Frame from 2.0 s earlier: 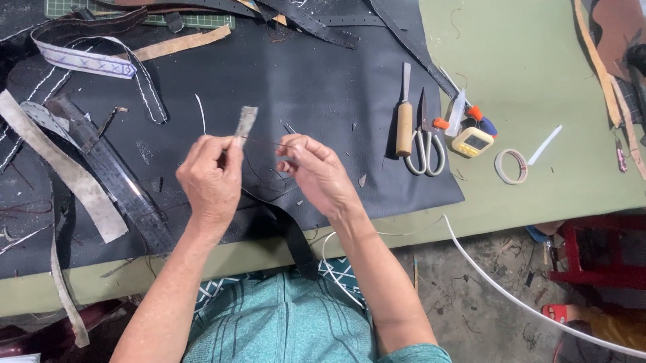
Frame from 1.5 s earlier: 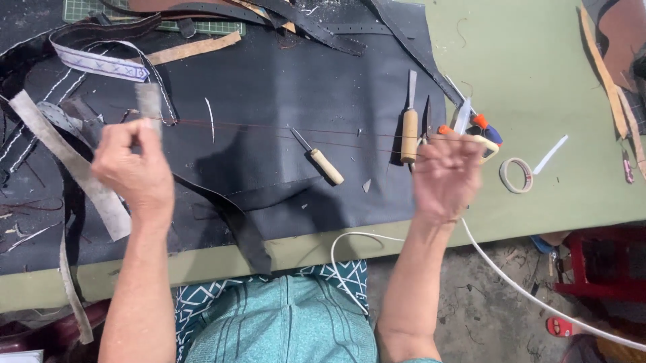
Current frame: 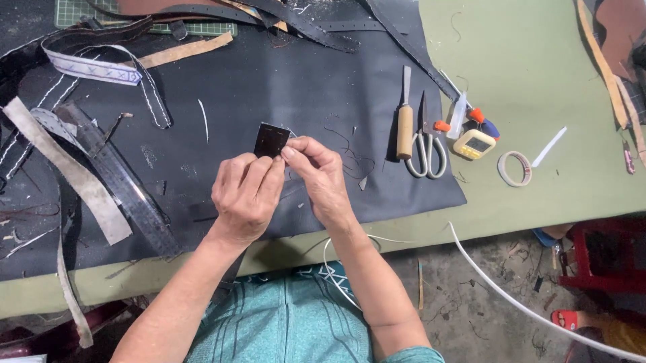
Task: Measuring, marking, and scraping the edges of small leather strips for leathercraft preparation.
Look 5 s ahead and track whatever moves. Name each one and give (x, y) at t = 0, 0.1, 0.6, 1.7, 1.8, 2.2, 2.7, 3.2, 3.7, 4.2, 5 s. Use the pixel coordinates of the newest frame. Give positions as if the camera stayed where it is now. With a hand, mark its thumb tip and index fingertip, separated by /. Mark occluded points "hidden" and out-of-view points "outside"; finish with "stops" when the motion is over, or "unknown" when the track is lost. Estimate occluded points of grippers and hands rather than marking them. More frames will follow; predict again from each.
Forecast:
black leather strip with grey backing: (271, 143) (273, 143) (253, 197) (253, 198) (252, 198) (251, 200) (160, 63) (237, 174) (243, 179) (252, 181) (257, 180)
wooden-handled stitching awl: (316, 159) (316, 159) (316, 159) (316, 159) (316, 159) (316, 159) (316, 159) (301, 141) (318, 141) (326, 156) (252, 185)
dark red thread: (348, 156) (348, 156) (348, 156) (348, 156) (348, 156) (348, 156) (348, 164) (315, 145) stops
left hand: (275, 158)/(281, 161) (282, 159)/(283, 162) (261, 131)/(264, 146) (257, 127)/(252, 138) (260, 130)/(254, 136) (263, 154)/(261, 150) outside (217, 151)/(216, 150) (211, 167)/(226, 153) (239, 181)/(234, 171) (249, 181)/(246, 179)
right hand: (285, 152)/(278, 149) (287, 149)/(281, 147) (280, 163)/(270, 165) (266, 170)/(261, 175) (266, 169)/(261, 175) (264, 170)/(262, 177) (373, 69)/(364, 78) (300, 160)/(305, 143) (322, 137)/(319, 126) (326, 162)/(324, 144) (276, 211)/(260, 186)

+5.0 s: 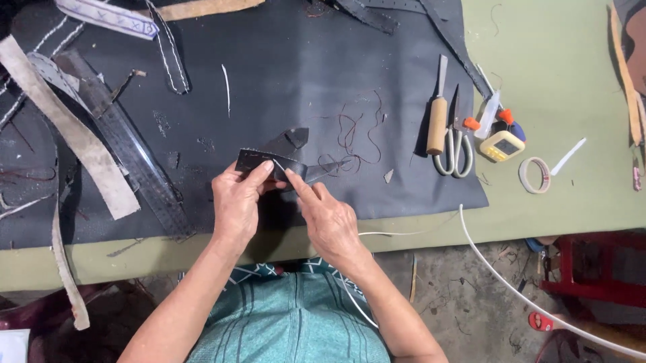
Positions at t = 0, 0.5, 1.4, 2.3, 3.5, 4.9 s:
black leather strip with grey backing: (283, 164) (281, 173) (277, 177) (290, 180) (291, 176) (285, 169)
left hand: (273, 165)/(270, 162) (260, 167)/(262, 168) (252, 173)/(254, 171) (278, 176)/(271, 171) (277, 177)/(274, 172) (271, 180)/(269, 176)

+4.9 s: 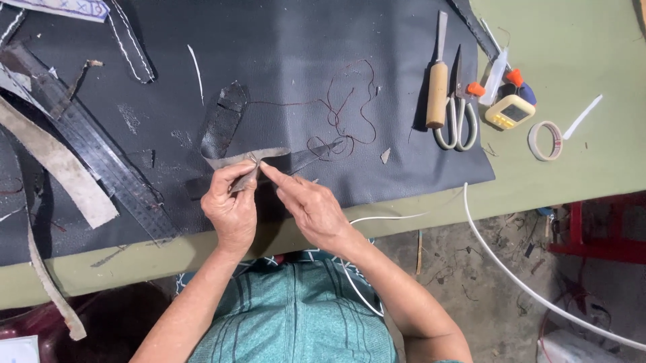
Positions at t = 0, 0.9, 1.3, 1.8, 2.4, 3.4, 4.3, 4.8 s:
black leather strip with grey backing: (268, 158) (270, 159) (280, 166) (305, 186) (313, 162) (314, 185) (309, 180) (301, 186)
wooden-handled stitching awl: (258, 164) (280, 195) (285, 201) (298, 217) (286, 201) (295, 226) (289, 217) (283, 219)
dark red thread: (338, 116) (336, 106) (353, 101) (275, 162) (360, 137) (303, 151) (297, 158) (283, 155)
left hand: (254, 171)/(251, 168) (250, 161)/(243, 160) (259, 163)/(254, 163) (282, 177)/(276, 174) (288, 142)/(286, 137) (296, 175)/(292, 166) (289, 168)/(285, 159) (279, 172)/(277, 169)
right hand: (281, 188)/(262, 163) (335, 115)/(340, 109) (349, 89)/(356, 90) (267, 156)/(268, 155) (348, 86)/(355, 94) (296, 136)/(296, 134) (298, 150)/(300, 151) (281, 156)/(283, 159)

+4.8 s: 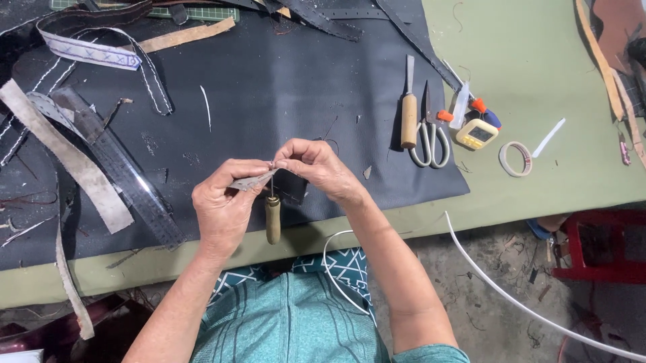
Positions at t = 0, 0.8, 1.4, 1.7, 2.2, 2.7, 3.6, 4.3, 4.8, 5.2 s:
black leather strip with grey backing: (288, 185) (281, 156) (291, 160) (290, 163) (289, 160) (290, 152) (260, 120) (258, 93) (277, 104) (256, 95)
wooden-handled stitching awl: (273, 212) (279, 194) (286, 196) (282, 196) (286, 200) (285, 179) (341, 108) (351, 108) stops
dark red thread: (275, 163) (328, 158) (328, 158) (328, 158) (328, 158) (328, 158) (332, 154) (274, 103) (332, 73) (344, 71)
left hand: (270, 173)/(268, 170) (270, 172)/(266, 172) (274, 169)/(269, 171) (267, 163)/(264, 161) (262, 156)/(261, 157) (264, 148)/(261, 151) (225, 97)/(222, 98) (263, 91)/(259, 95) (250, 76)/(252, 83) (217, 61)/(217, 63)
right hand: (273, 163)/(274, 166) (267, 204)/(287, 182) (277, 199)/(280, 175) (279, 199)/(274, 169) (283, 193)/(274, 161) (289, 180)/(275, 150) (332, 125)/(327, 114) (270, 105)/(280, 101) (393, 70)/(390, 75) (525, 64)/(515, 68)

